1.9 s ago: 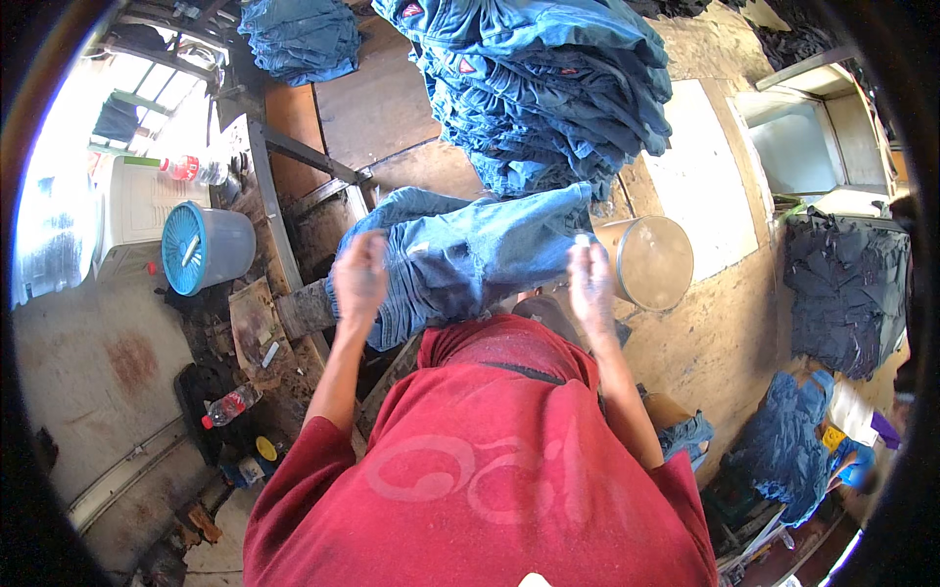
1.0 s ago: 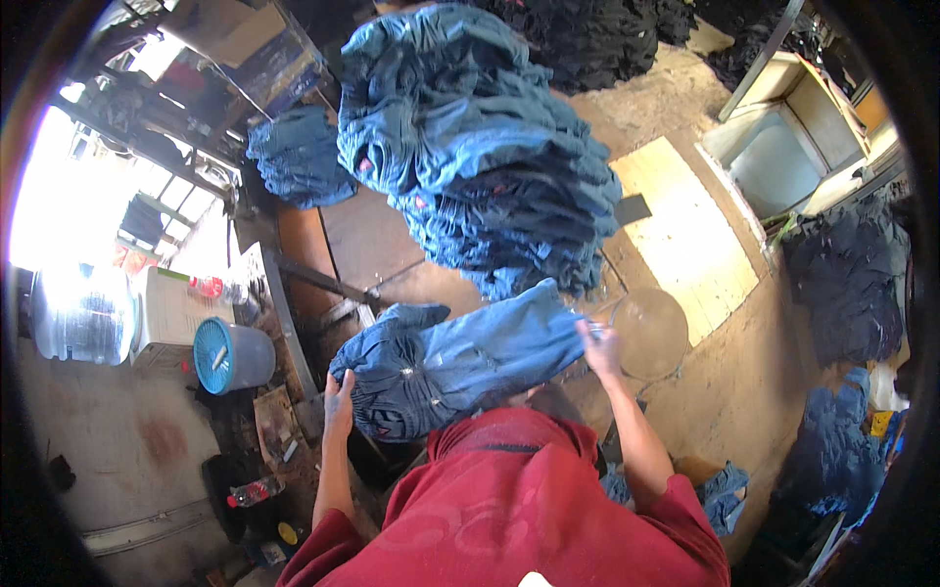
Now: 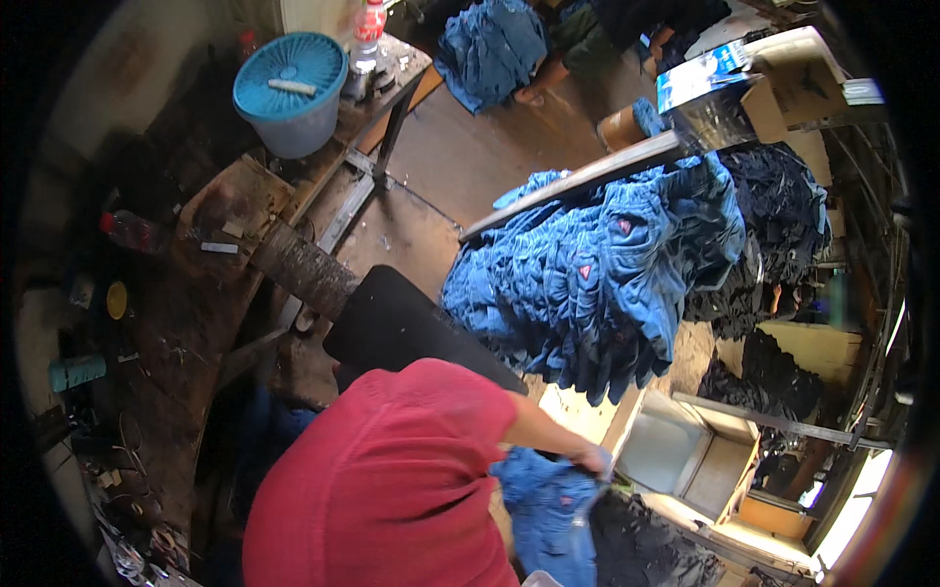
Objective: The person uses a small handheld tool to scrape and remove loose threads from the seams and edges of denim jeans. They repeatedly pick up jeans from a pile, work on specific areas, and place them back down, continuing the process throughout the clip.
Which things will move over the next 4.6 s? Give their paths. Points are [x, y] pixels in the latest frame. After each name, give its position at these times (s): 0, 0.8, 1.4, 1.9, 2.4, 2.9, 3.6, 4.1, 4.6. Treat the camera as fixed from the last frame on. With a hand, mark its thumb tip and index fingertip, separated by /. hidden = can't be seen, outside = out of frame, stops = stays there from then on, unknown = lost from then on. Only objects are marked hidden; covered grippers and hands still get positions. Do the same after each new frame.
blue denim jeans: [551, 514] [416, 518] [337, 508] stops
left hand: [607, 495]/[604, 492] [668, 268]/[697, 242] [659, 243]/[673, 215] [691, 240]/[695, 221] [783, 344]/[789, 350] [650, 450]/[655, 450] [620, 492]/[625, 488] [619, 496]/[624, 493] [632, 507]/[638, 504]
right hand: [570, 501]/[570, 501] [579, 490]/[585, 480] [392, 481]/[380, 481] [429, 468]/[419, 462] [400, 482]/[393, 475] [366, 484]/[362, 478] [432, 530]/[424, 521] [436, 542]/[437, 537] [409, 548]/[411, 542]

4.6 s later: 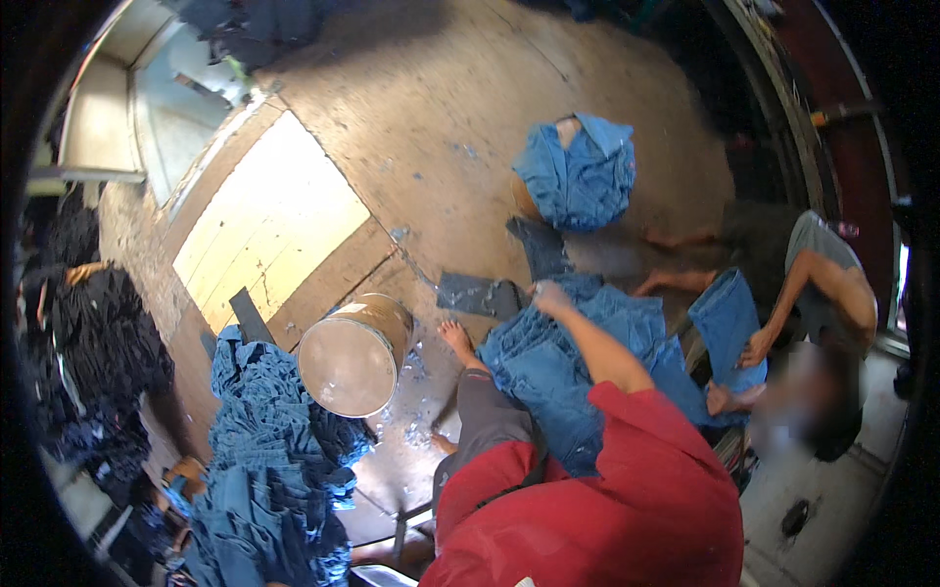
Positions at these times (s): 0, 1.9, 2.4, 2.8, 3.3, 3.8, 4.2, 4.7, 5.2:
blue denim jeans: [576, 173] [384, 406] [309, 369] [279, 439] [397, 512] [410, 531] [409, 504] [416, 510] [420, 501]
left hand: [210, 459]/[201, 458] [350, 463]/[373, 445] [284, 538]/[276, 526] [316, 545]/[312, 538] [400, 576]/[397, 575] outside outside/[424, 585] outside [411, 582]/[395, 586]
right hand: [538, 297]/[530, 293] [395, 439]/[394, 454] [345, 526]/[330, 512] [323, 519]/[319, 516] [440, 586]/[439, 578] outside [358, 543]/[354, 523] [337, 539]/[333, 519] [351, 534]/[353, 515]

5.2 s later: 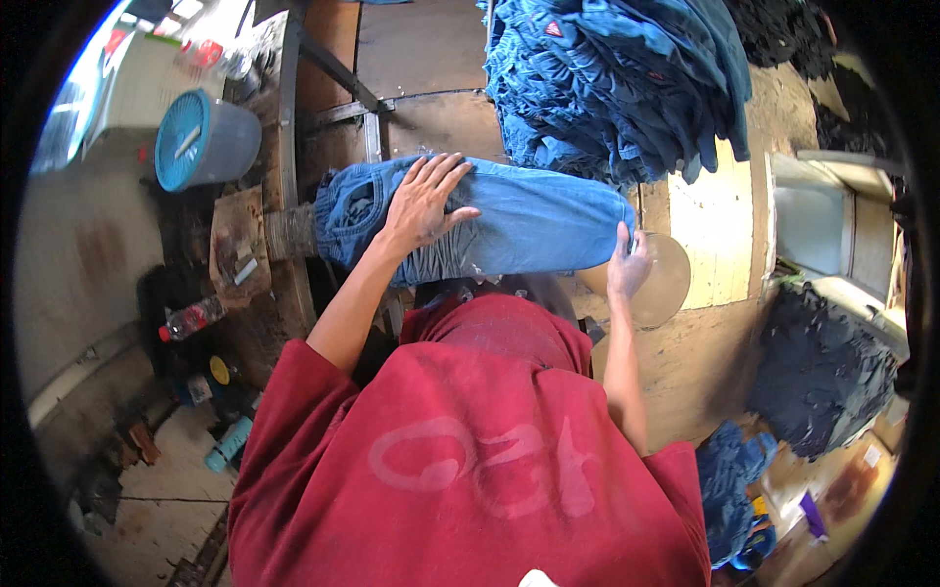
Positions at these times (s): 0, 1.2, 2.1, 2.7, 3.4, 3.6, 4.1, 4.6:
small white scraping tool: [634, 244] [504, 226] [486, 231] [489, 193] [492, 200] [491, 220] [494, 224] [496, 216]
left hand: [475, 211]/[465, 162] [497, 190]/[476, 189] [484, 176]/[486, 168] stops
right hand: [619, 222]/[623, 238] [499, 234]/[508, 222] [485, 244]/[486, 230] [489, 203]/[492, 190] [493, 211]/[491, 204] [493, 227]/[491, 216] [494, 229]/[494, 225] [497, 224]/[495, 224]

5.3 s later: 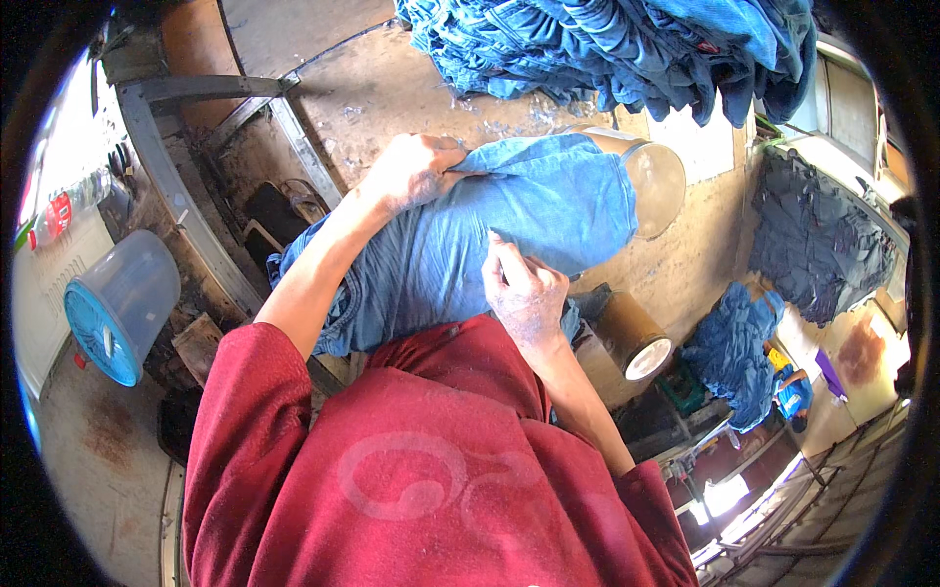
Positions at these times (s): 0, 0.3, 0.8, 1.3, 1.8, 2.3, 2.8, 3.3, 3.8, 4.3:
blue denim jeans: [461, 241] [458, 241] [455, 241] [455, 242] [460, 241] [461, 248] [464, 264] [462, 259] [464, 269] [464, 269]
small white scraping tool: [495, 236] [498, 240] [482, 235] [486, 233] [486, 261] [528, 252] [538, 237] [511, 232] [533, 237] [565, 265]
left hand: [458, 177]/[455, 166] [458, 177]/[464, 163] [462, 179]/[458, 166] [461, 176]/[461, 164] [466, 172]/[459, 160] [372, 173]/[374, 163] [422, 255]/[417, 249] [445, 260]/[435, 253] [438, 262]/[424, 248] [482, 282]/[488, 273]
right hand: [499, 251]/[498, 247] [501, 247]/[498, 243] [486, 247]/[484, 244] [490, 247]/[487, 242] [492, 274]/[489, 266] [509, 256]/[523, 237] [529, 236]/[543, 234] [471, 246]/[470, 242] [505, 241]/[506, 231] [549, 246]/[538, 246]

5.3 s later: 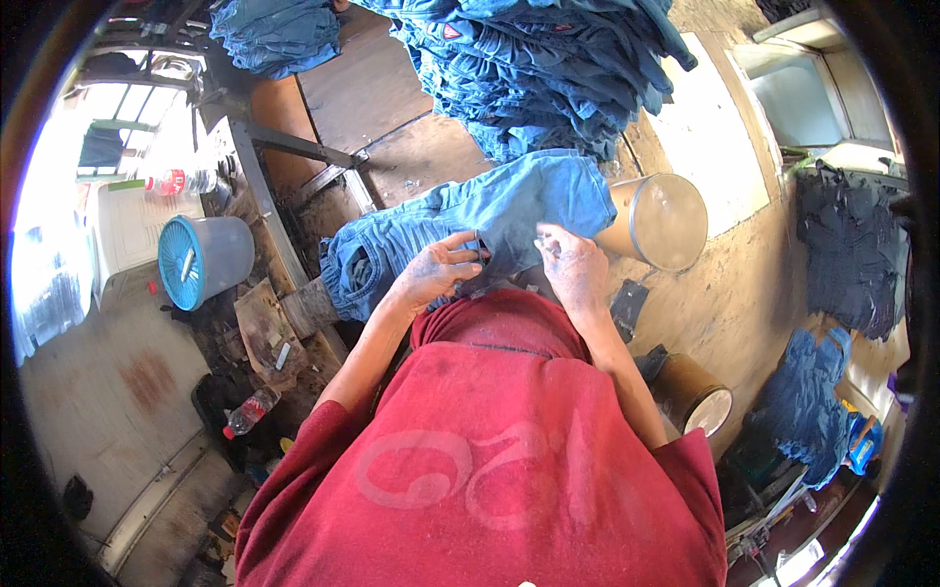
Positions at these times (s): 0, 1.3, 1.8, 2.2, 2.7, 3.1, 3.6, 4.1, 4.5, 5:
small white scraping tool: [545, 232] [531, 249] [531, 250] [562, 232] [484, 247] [484, 240] [492, 236] [498, 230] [492, 235] [483, 242]
left hand: [481, 267]/[479, 240] [479, 258]/[481, 267] [494, 259]/[489, 271] [462, 262]/[480, 229] [452, 261]/[470, 229] [445, 261]/[473, 228] [448, 257]/[472, 221] [447, 252]/[474, 222] [454, 250]/[475, 222] [453, 271]/[471, 230]
right hand: [533, 234]/[543, 238] [514, 241]/[519, 263] [512, 244]/[519, 266] [554, 246]/[565, 229] [489, 258]/[494, 256] [478, 264]/[482, 250] [498, 235]/[504, 241] [494, 233]/[502, 235] [496, 234]/[505, 237] [485, 264]/[483, 247]

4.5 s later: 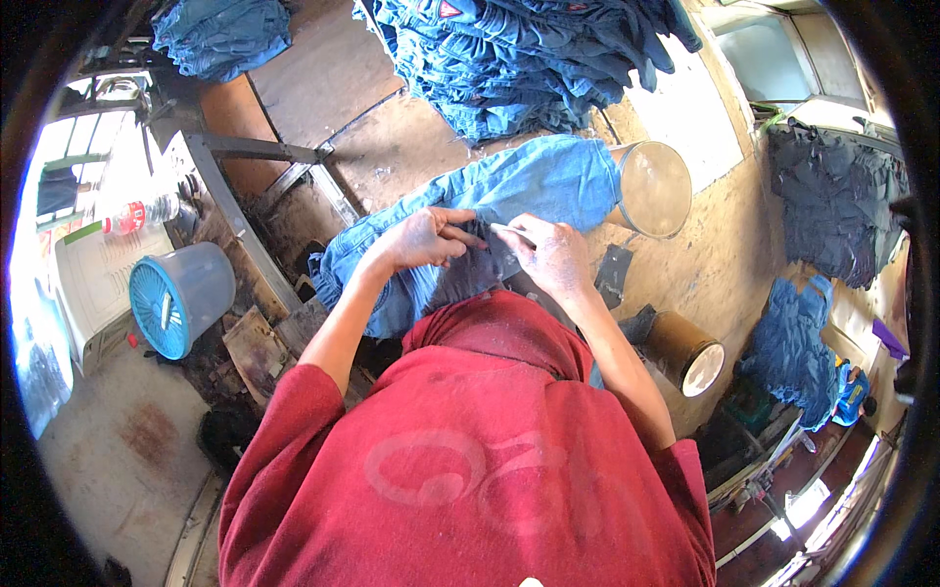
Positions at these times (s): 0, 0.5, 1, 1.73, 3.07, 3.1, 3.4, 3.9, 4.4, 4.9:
blue denim jeans: [470, 220] [469, 219] [468, 219] [470, 224] [476, 233] [476, 233] [481, 226] [487, 219] [487, 219] [599, 172]
small white scraping tool: [502, 230] [495, 240] [481, 248] [521, 237] [575, 219] [599, 209] [609, 224] [618, 192] [634, 172] [660, 212]
left hand: [462, 251]/[477, 216] [464, 273]/[473, 224] [462, 275]/[479, 222] [445, 249]/[456, 221] [329, 228]/[323, 240] [302, 244]/[292, 257] [356, 253]/[341, 244] [365, 267]/[335, 269] [478, 336]/[460, 327] [572, 136]/[570, 125]
right hand: [507, 230]/[515, 231] [500, 264]/[497, 246] [485, 269]/[483, 248] [531, 257]/[537, 241] [550, 228]/[558, 223] [571, 217]/[580, 210] [591, 216]/[602, 225] [603, 187]/[605, 199] [623, 161]/[625, 175] [644, 200]/[648, 196]

